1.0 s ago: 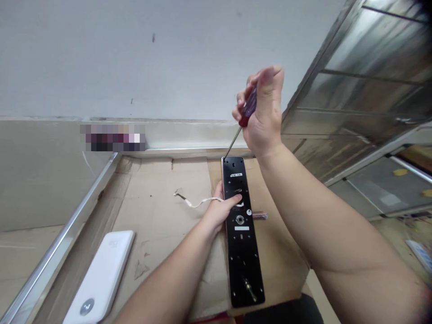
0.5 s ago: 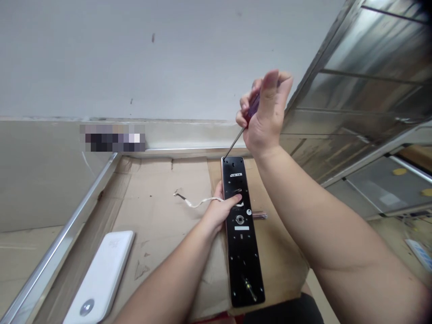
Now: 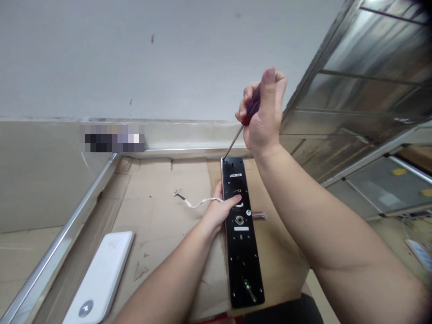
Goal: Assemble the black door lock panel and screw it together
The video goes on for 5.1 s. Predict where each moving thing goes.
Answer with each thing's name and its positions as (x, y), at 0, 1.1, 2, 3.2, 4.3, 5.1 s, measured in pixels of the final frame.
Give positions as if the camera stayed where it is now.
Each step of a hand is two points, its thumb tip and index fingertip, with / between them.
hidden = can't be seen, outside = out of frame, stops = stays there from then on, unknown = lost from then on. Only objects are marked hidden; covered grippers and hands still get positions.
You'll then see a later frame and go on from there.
screwdriver with purple and red handle: (245, 122) (264, 115) (271, 160) (265, 178) (250, 191) (262, 206)
black lock back plate: (242, 229) (242, 229) (242, 229) (242, 229) (238, 217) (235, 211)
small black screw: hidden hidden (234, 186) hidden (170, 191) (170, 191)
left hand: (242, 195)/(232, 181) (246, 208)/(231, 181) (227, 188)/(225, 183) (163, 189)/(160, 181) (231, 190)/(231, 183) (226, 184)/(218, 170)
right hand: (281, 58)/(263, 85) (322, 52)/(288, 83) (306, 136)/(296, 144) (262, 160)/(265, 149) (245, 179)/(240, 172) (229, 179)/(227, 179)

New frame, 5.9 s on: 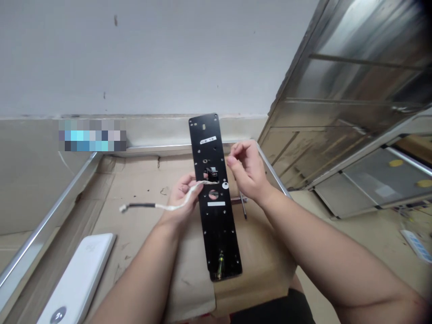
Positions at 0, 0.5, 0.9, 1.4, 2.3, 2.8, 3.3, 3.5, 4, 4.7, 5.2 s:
black lock back plate: (215, 198) (174, 196) (171, 214) (187, 215) (186, 220) stops
black lock body with electronics: (215, 196) (215, 196) (215, 196) (215, 196) (219, 211) stops
white cable with connectors: (175, 207) (212, 146) (253, 112) (212, 144) (208, 165) (209, 167) (211, 162) (210, 138) (168, 196) (168, 211) (172, 170)
square brass plate: hidden (218, 207) (218, 207) (218, 207) (218, 207) (218, 207) (218, 207) (218, 207) (218, 208) (219, 210) (204, 195)
left hand: (206, 184)/(205, 177) (173, 171)/(173, 166) (179, 185)/(174, 183) (187, 198)/(183, 193) unknown
right hand: (229, 159)/(233, 156) (227, 154)/(235, 166) (230, 153)/(238, 154) (222, 169)/(220, 166) (225, 169)/(222, 168) (228, 167)/(223, 168) (231, 160)/(227, 160) (226, 164)/(225, 165) (198, 231)/(197, 219) (222, 206)/(220, 203) (208, 194)/(204, 186)

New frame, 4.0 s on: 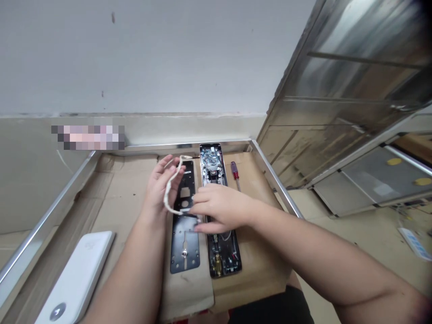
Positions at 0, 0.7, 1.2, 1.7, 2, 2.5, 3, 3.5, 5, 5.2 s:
white cable with connectors: (167, 193) (167, 208) (172, 172) stops
square brass plate: (217, 206) (217, 207) (203, 193) (180, 201) (183, 204) (185, 196) (184, 206) stops
left hand: (177, 167)/(172, 157) (181, 180)/(182, 176) (205, 196)/(206, 171) (188, 198)/(182, 193) (186, 192)/(184, 189) (202, 201)/(200, 186) (187, 187)/(189, 181) (193, 192)/(189, 190) (193, 192)/(191, 189) (200, 190)/(197, 180)
right hand: (197, 228)/(196, 216) (221, 204)/(218, 200) (207, 192)/(203, 184) (218, 203)/(216, 194) (219, 201)/(222, 198) (204, 196)/(204, 190) (220, 180)/(217, 173) (221, 183)/(219, 179) (224, 176)/(225, 174) (215, 182)/(209, 174)

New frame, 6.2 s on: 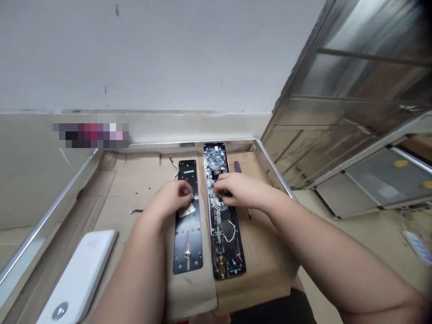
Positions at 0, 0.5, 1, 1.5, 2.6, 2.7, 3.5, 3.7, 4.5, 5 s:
square brass plate: (187, 209) (187, 206) (188, 207) (189, 205) (192, 202) (192, 202) (193, 200) (193, 199) (199, 190) (204, 191)
left hand: (193, 196)/(191, 193) (186, 205)/(190, 196) (184, 205)/(189, 197) (185, 203)/(190, 194) (188, 200)/(192, 192) (189, 199)/(192, 191) (190, 198)/(193, 190) (190, 197)/(193, 190) (199, 189)/(192, 183) (203, 189)/(194, 183)
right hand: (227, 198)/(220, 199) (225, 200)/(217, 201) (223, 200)/(215, 199) (224, 203)/(219, 201) (225, 206)/(221, 204) (225, 204)/(220, 203) (226, 202)/(221, 204) (226, 203)/(221, 205) (224, 201)/(221, 204) (228, 193)/(220, 187)

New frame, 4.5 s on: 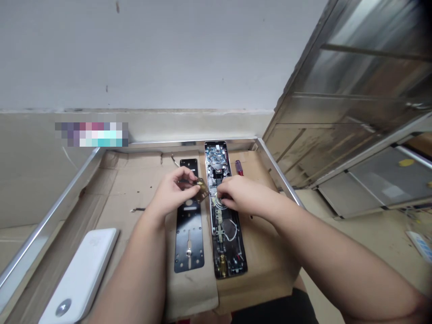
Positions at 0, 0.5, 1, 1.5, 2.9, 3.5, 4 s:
square brass plate: (200, 189) (204, 189) (217, 200) (236, 162) (223, 205) (233, 180) (233, 187)
left hand: (200, 188)/(193, 182) (204, 187)/(195, 182) (217, 191)/(203, 183) (222, 199)/(222, 193) (196, 186)/(199, 182) (223, 205)/(227, 199) (222, 203)/(227, 199)
right hand: (225, 200)/(222, 203) (230, 192)/(221, 186) (218, 197)/(210, 191) (236, 164)/(231, 153) (226, 203)/(225, 199) (235, 179)/(236, 171) (237, 183)/(235, 177)

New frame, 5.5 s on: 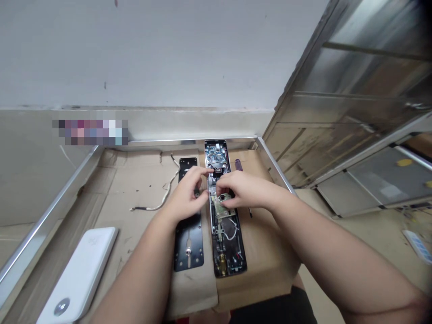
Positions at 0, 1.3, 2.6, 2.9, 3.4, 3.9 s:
white cable with connectors: (165, 196) (165, 196) hidden (153, 192) (171, 164) (193, 174)
left hand: (205, 192)/(214, 173) (188, 199)/(189, 191) unknown
right hand: (226, 202)/(222, 199) (224, 203)/(224, 197) (223, 191)/(224, 189) (224, 189)/(224, 188) (229, 170)/(225, 160) (232, 162)/(224, 153)

